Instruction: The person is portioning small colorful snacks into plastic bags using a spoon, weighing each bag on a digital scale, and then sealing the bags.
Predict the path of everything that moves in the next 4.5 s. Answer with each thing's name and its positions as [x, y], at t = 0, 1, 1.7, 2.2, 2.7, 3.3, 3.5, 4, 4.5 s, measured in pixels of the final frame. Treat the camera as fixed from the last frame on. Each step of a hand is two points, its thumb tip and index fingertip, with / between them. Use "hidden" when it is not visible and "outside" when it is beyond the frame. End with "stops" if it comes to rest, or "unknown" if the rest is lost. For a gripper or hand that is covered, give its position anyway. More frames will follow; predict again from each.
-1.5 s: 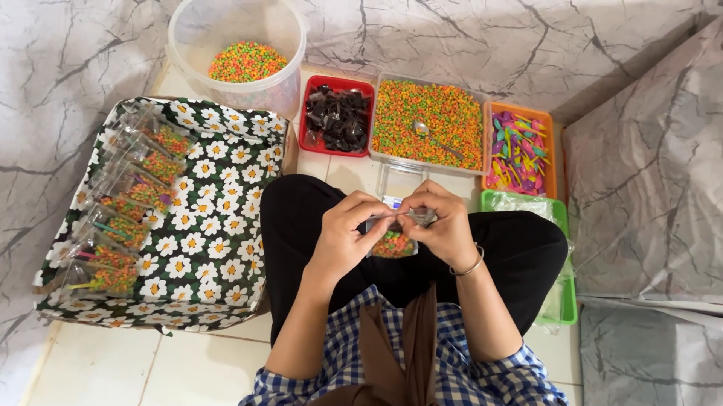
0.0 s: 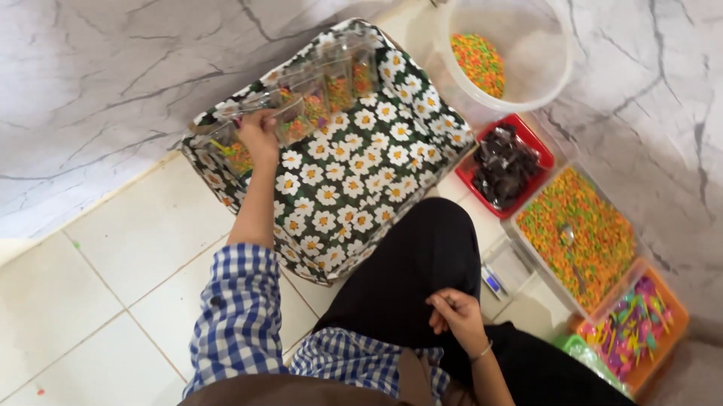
clear zip bag of colorful snacks: [288, 120] [326, 119] stops
left hand: [271, 124]/[270, 111] [377, 123]/[375, 125] [481, 280]/[478, 268] [474, 283]/[462, 270] [478, 274]/[468, 263] [537, 318]/[548, 310] outside outside outside
right hand: [437, 298]/[430, 302] [438, 297]/[431, 301] outside outside outside outside outside outside outside

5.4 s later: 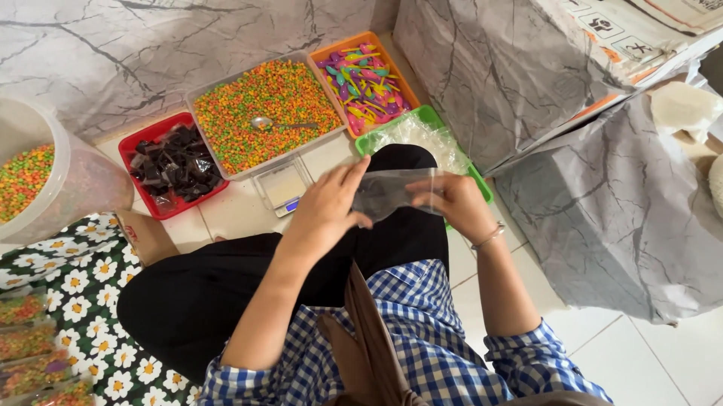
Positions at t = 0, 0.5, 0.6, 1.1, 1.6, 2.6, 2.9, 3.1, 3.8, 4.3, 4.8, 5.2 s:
clear zip bag: [398, 193] [369, 147] [363, 130] [361, 113] [357, 110] [357, 107] [350, 107] [347, 109] [349, 102] [327, 118] [273, 153] [250, 169]
small purple plastic spoon: hidden hidden hidden hidden hidden hidden [375, 98] [377, 78] [352, 100] [331, 118] [271, 159] [248, 175]
small pink plastic spoon: hidden hidden hidden hidden hidden [382, 99] [388, 87] [401, 68] hidden hidden hidden hidden
left hand: [371, 231]/[370, 157] [372, 169]/[365, 136] [358, 144]/[354, 120] [362, 125]/[352, 106] [366, 122]/[353, 100] [367, 118]/[353, 96] [365, 118]/[350, 96] [361, 118]/[342, 101] [367, 114]/[344, 93] [351, 130]/[323, 98] [281, 185]/[242, 134] [233, 177]/[204, 143]
right hand: [411, 207]/[411, 190] [399, 139]/[396, 138] [411, 108]/[409, 108] [391, 121]/[392, 123] [380, 127]/[381, 127] [378, 108]/[381, 105] [382, 96]/[384, 96] [379, 79]/[382, 79] [370, 101]/[382, 80] [342, 119]/[337, 110] [295, 158]/[291, 140] [275, 168]/[265, 150]

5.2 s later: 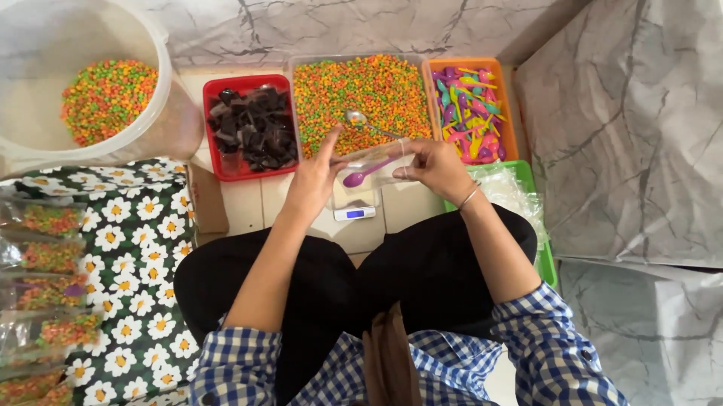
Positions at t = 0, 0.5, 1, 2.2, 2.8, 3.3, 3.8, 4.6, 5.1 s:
clear zip bag: [371, 167] [362, 155] [336, 115] [334, 124] [328, 141] [330, 143] [339, 127] [335, 125] [328, 142]
metal spoon: [373, 126] [373, 126] [389, 139] [414, 122] [400, 132] [391, 134] [368, 111] [382, 140] [396, 126]
small purple plastic spoon: [366, 173] [360, 163] [330, 122] [328, 128] hidden hidden hidden hidden hidden
left hand: [347, 166]/[341, 124] [379, 177]/[357, 128] [359, 143]/[328, 100] [352, 137]/[330, 102] [346, 157]/[334, 124] [348, 160]/[335, 126] [355, 146]/[326, 108] [347, 139]/[323, 109] [345, 156]/[327, 123]
right hand: [396, 177]/[393, 154] [384, 158]/[373, 148] [411, 147]/[412, 145] [426, 129]/[426, 124] [430, 130]/[425, 127] [423, 124]/[420, 122] [398, 109]/[389, 104] [401, 136]/[397, 135] [431, 118]/[426, 117]

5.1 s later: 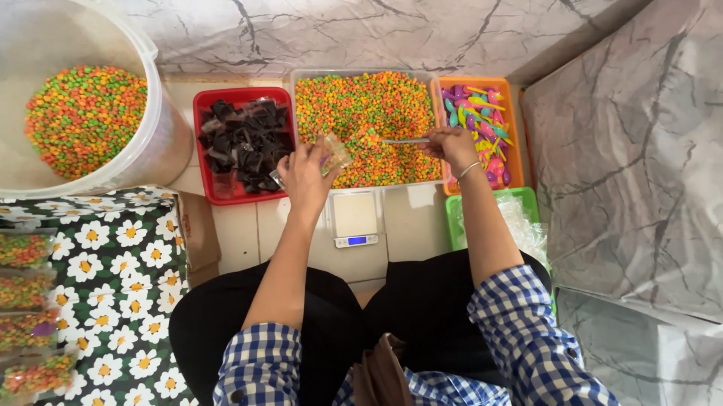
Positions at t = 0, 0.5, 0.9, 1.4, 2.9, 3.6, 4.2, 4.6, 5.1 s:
clear zip bag: [323, 158] [324, 162] [330, 152] [322, 142] [363, 137] [394, 114] [362, 113] [358, 127] [390, 119]
metal spoon: [395, 141] [380, 145] [363, 142] [391, 118] [423, 133] [469, 108] [408, 150] [426, 130] [447, 117]
left hand: [341, 174]/[323, 138] [342, 179]/[325, 141] [347, 171]/[322, 136] [338, 152]/[311, 130] [377, 156]/[360, 119] [404, 124]/[387, 101] [369, 133]/[353, 100] [366, 141]/[358, 108] [406, 135]/[380, 102]
right hand: [433, 137]/[427, 135] [409, 129]/[407, 127] [380, 132]/[375, 134] [432, 127]/[424, 120] [459, 127]/[454, 126] [489, 127]/[491, 118] [419, 151]/[418, 150] [465, 138]/[458, 136] [473, 131]/[466, 124]

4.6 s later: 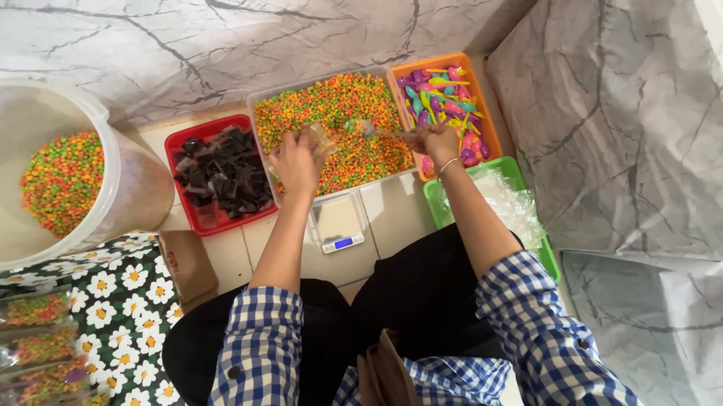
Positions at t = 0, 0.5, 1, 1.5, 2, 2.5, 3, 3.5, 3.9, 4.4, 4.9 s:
clear zip bag: [314, 144] [341, 129] [326, 128] [346, 151] [352, 209] [359, 277] [321, 229] [314, 217] stops
metal spoon: [381, 132] [374, 117] [373, 148] [369, 146] [365, 145] stops
left hand: [325, 155]/[308, 127] [360, 141]/[327, 116] [351, 135]/[315, 123] [368, 177]/[318, 136] [360, 258]/[340, 241] [369, 314]/[324, 258] [294, 226]/[288, 227] [288, 216]/[284, 217] [286, 220]/[280, 222] [271, 223]/[274, 226] [279, 221]/[278, 225]
right hand: [422, 130]/[415, 129] [409, 125]/[402, 119] [394, 158]/[398, 145] [352, 188]/[353, 171] [360, 245]/[357, 231] [373, 279]/[373, 268] [436, 209]/[438, 201] [426, 210]/[438, 213] [443, 198]/[435, 199] [426, 208]/[438, 207] [427, 204]/[430, 207]

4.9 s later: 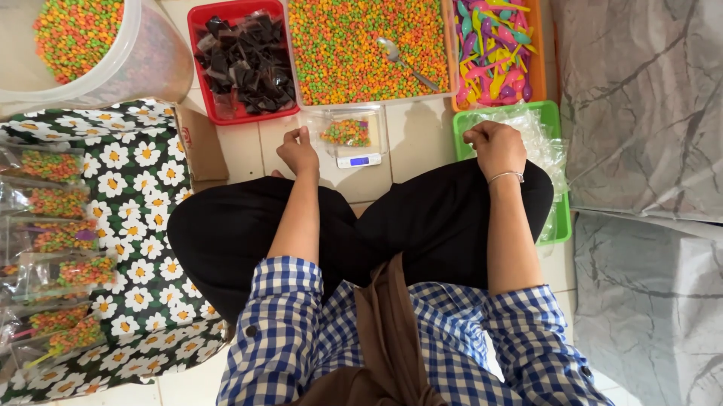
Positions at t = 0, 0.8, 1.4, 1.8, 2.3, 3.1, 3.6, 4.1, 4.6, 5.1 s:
clear zip bag: [341, 131] [340, 128] [359, 143] [294, 140] [195, 86] [188, 62] [204, 61] [220, 74] [290, 123] [442, 204]
small dark chocolate packet: hidden hidden hidden hidden hidden hidden [267, 42] [252, 27] [294, 115] [443, 201]
left hand: [305, 128]/[302, 133] [322, 129]/[322, 127] [357, 148]/[359, 148] [321, 164]/[269, 91] [222, 87]/[166, 61] [215, 59]/[165, 37] [244, 71]/[173, 35] [256, 91]/[190, 51] [325, 134]/[265, 82] [468, 218]/[442, 156]
right hand: [466, 136]/[469, 140] [472, 130]/[470, 134] [398, 159]/[364, 143] [332, 147]/[290, 120] [307, 55]/[285, 39] [287, 75]/[277, 62] [284, 47]/[282, 39] [265, 19]/outside [303, 107]/[300, 94] [478, 216]/[464, 208]

